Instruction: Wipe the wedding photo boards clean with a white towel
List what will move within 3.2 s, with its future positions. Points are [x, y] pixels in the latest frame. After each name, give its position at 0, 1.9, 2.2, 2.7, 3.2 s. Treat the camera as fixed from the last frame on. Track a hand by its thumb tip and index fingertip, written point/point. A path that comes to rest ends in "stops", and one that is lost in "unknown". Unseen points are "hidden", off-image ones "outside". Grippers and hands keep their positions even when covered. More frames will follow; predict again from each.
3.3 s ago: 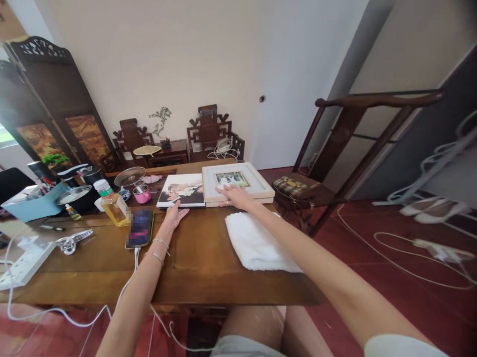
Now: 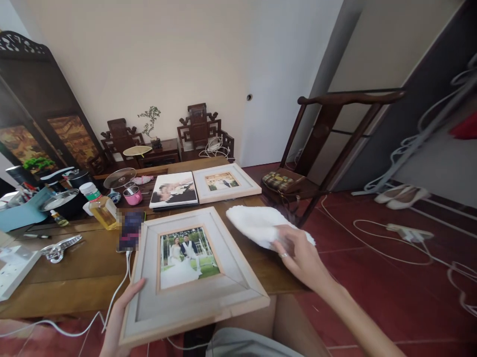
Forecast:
framed garden wedding photo: [189, 264] [216, 248] stops
white towel: [262, 225] hidden [266, 199] [259, 195] [244, 210]
left hand: [146, 281]/[149, 277] [178, 247]/[171, 251] [179, 244]/[172, 230] [179, 242]/[177, 224] [182, 241]/[184, 225]

